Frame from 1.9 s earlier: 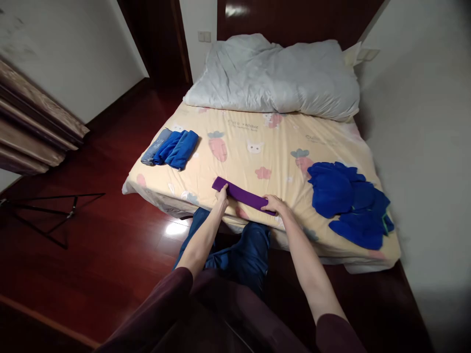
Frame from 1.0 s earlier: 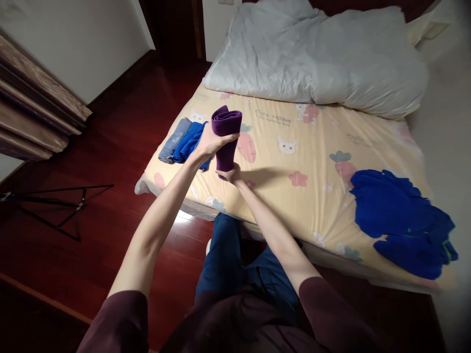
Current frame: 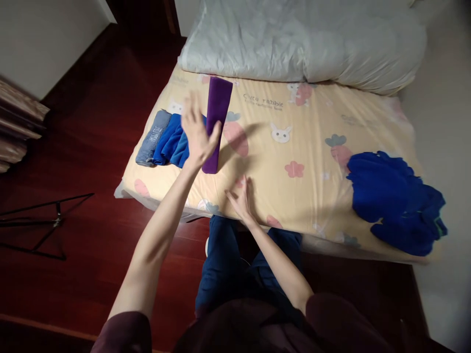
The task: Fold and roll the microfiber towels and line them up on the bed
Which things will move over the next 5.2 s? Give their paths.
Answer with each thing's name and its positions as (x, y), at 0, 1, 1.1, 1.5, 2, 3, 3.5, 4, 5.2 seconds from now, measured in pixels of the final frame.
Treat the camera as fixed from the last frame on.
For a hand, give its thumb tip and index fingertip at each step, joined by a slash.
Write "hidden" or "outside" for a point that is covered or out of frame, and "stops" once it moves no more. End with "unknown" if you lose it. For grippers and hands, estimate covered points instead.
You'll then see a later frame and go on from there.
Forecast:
purple towel: (216, 123) (214, 135) stops
blue microfiber towel: (375, 188) (375, 188) (375, 188) (380, 187) (339, 221) (297, 209) (250, 214) (246, 244) (241, 245)
blue microfiber towel: hidden hidden hidden hidden (422, 248) (356, 231) (370, 229) outside (469, 265)
left hand: (223, 128)/(215, 111) (242, 218)/(249, 207) (244, 252)/(251, 244) (237, 268)/(241, 263) (255, 273)/(258, 263) (309, 224)/(303, 218) (248, 222)/(236, 217) (240, 259)/(234, 250) (248, 294)/(237, 288)
right hand: (226, 191)/(244, 176) (336, 254)/(336, 243) (353, 244)/(356, 235) (374, 214)/(374, 208) (309, 252)/(301, 249) (310, 221)/(317, 211) (366, 219)/(374, 208) (415, 213)/(437, 198) (257, 252)/(253, 247)

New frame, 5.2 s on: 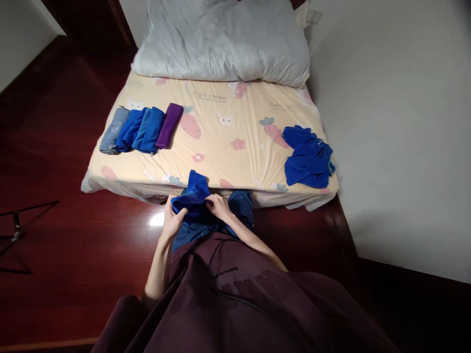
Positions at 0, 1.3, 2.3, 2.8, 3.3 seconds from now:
blue microfiber towel: (193, 196) (273, 213) (235, 199) (212, 218) (221, 175)
left hand: (186, 208)/(178, 205) (247, 202)/(250, 201) (146, 192)/(151, 189) (122, 234)/(124, 231) (111, 162)/(117, 158)
right hand: (208, 202)/(205, 199) (298, 198)/(302, 202) (310, 208)/(314, 211) (290, 230)/(289, 231) (315, 178)/(313, 177)

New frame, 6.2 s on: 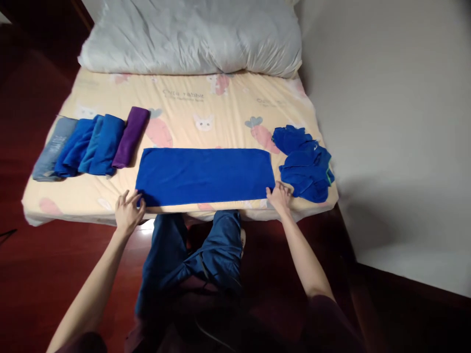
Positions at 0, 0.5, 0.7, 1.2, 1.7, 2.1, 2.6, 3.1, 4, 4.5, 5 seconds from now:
blue microfiber towel: (205, 176) (203, 176) (204, 176) (203, 176) (206, 176) (207, 175) (210, 175) (211, 175) (217, 176) (215, 176) (213, 176)
left hand: (145, 200)/(146, 191) (169, 181)/(165, 168) (169, 181)/(165, 168) (169, 181)/(165, 168) (168, 181)/(165, 169) (168, 181)/(165, 169) (167, 180)/(164, 170) (220, 186)/(221, 174) (152, 186)/(145, 176) (190, 170)/(188, 159) (170, 174)/(168, 162)
right hand: (268, 187)/(275, 180) (266, 151)/(268, 151) (267, 150)/(269, 146) (247, 158)/(254, 152) (250, 164)/(258, 157) (252, 181)/(261, 172) (230, 195)/(233, 183) stops

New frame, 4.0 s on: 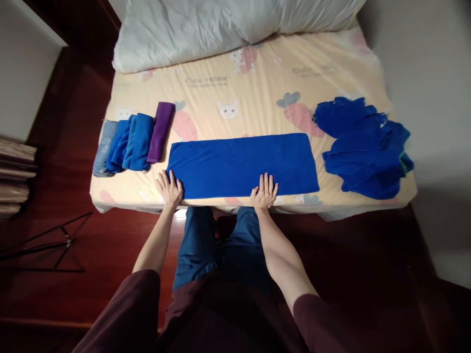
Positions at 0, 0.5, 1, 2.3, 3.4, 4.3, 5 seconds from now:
blue microfiber towel: (243, 167) (242, 167) (239, 167) (230, 169) (226, 169) (226, 167) (234, 166)
left hand: (180, 179)/(173, 169) (215, 161)/(212, 149) (195, 166)/(192, 154) (187, 181)/(181, 171) (189, 182)/(181, 170) (187, 181)/(180, 171) (183, 239)/(178, 230)
right hand: (257, 188)/(261, 174) (257, 189)/(261, 175) (257, 189)/(261, 175) (220, 162)/(229, 151) (287, 155)/(298, 146) (283, 182)/(291, 171) (269, 203)/(273, 189)

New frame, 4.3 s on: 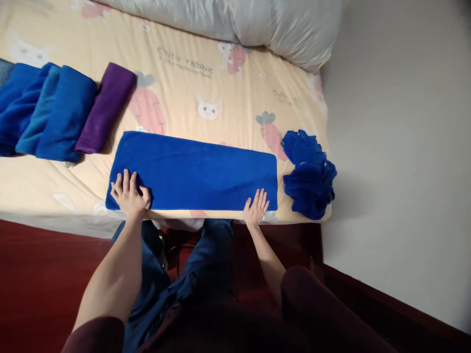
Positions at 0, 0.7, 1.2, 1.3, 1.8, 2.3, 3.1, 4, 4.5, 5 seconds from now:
blue microfiber towel: (197, 176) (206, 176) (206, 176) (206, 176) (206, 176) (206, 176) (206, 176) (208, 176) (205, 178) (204, 179)
left hand: (144, 187)/(136, 172) (128, 267)/(122, 252) (162, 283)/(138, 266) (160, 283)/(137, 265) (175, 266)/(154, 249) (176, 254)/(154, 237) (181, 241)/(163, 223) (183, 237)/(168, 219) (204, 171)/(206, 170) (214, 147)/(213, 141)
right hand: (251, 200)/(260, 189) (238, 221)/(243, 207) (214, 260)/(217, 245) (216, 263)/(218, 248) (230, 273)/(229, 260) (217, 267)/(215, 253) (199, 225)/(203, 211) (206, 203)/(203, 210) (208, 208)/(205, 207) (208, 209)/(204, 206)

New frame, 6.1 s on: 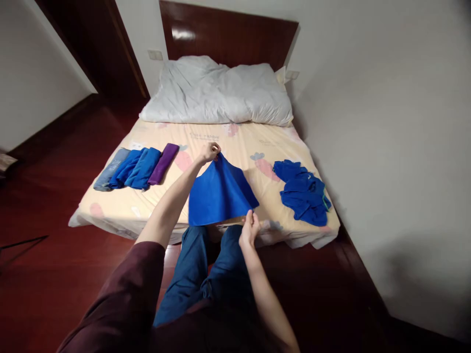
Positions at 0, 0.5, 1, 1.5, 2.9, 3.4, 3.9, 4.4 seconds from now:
blue microfiber towel: (220, 193) (242, 155) (242, 198) (222, 209) (213, 199) stops
left hand: (222, 152)/(221, 151) (195, 105)/(189, 96) (177, 167)/(173, 158) (183, 170)/(179, 165) (186, 223)/(185, 221) (192, 205)/(187, 204) (195, 174)/(194, 173) (194, 171)/(195, 169)
right hand: (251, 210)/(246, 216) (329, 139)/(331, 136) (321, 195)/(325, 188) (267, 173)/(272, 172) (239, 223)/(244, 223) (237, 208)/(240, 207) (232, 177)/(234, 178) (234, 171)/(234, 173)

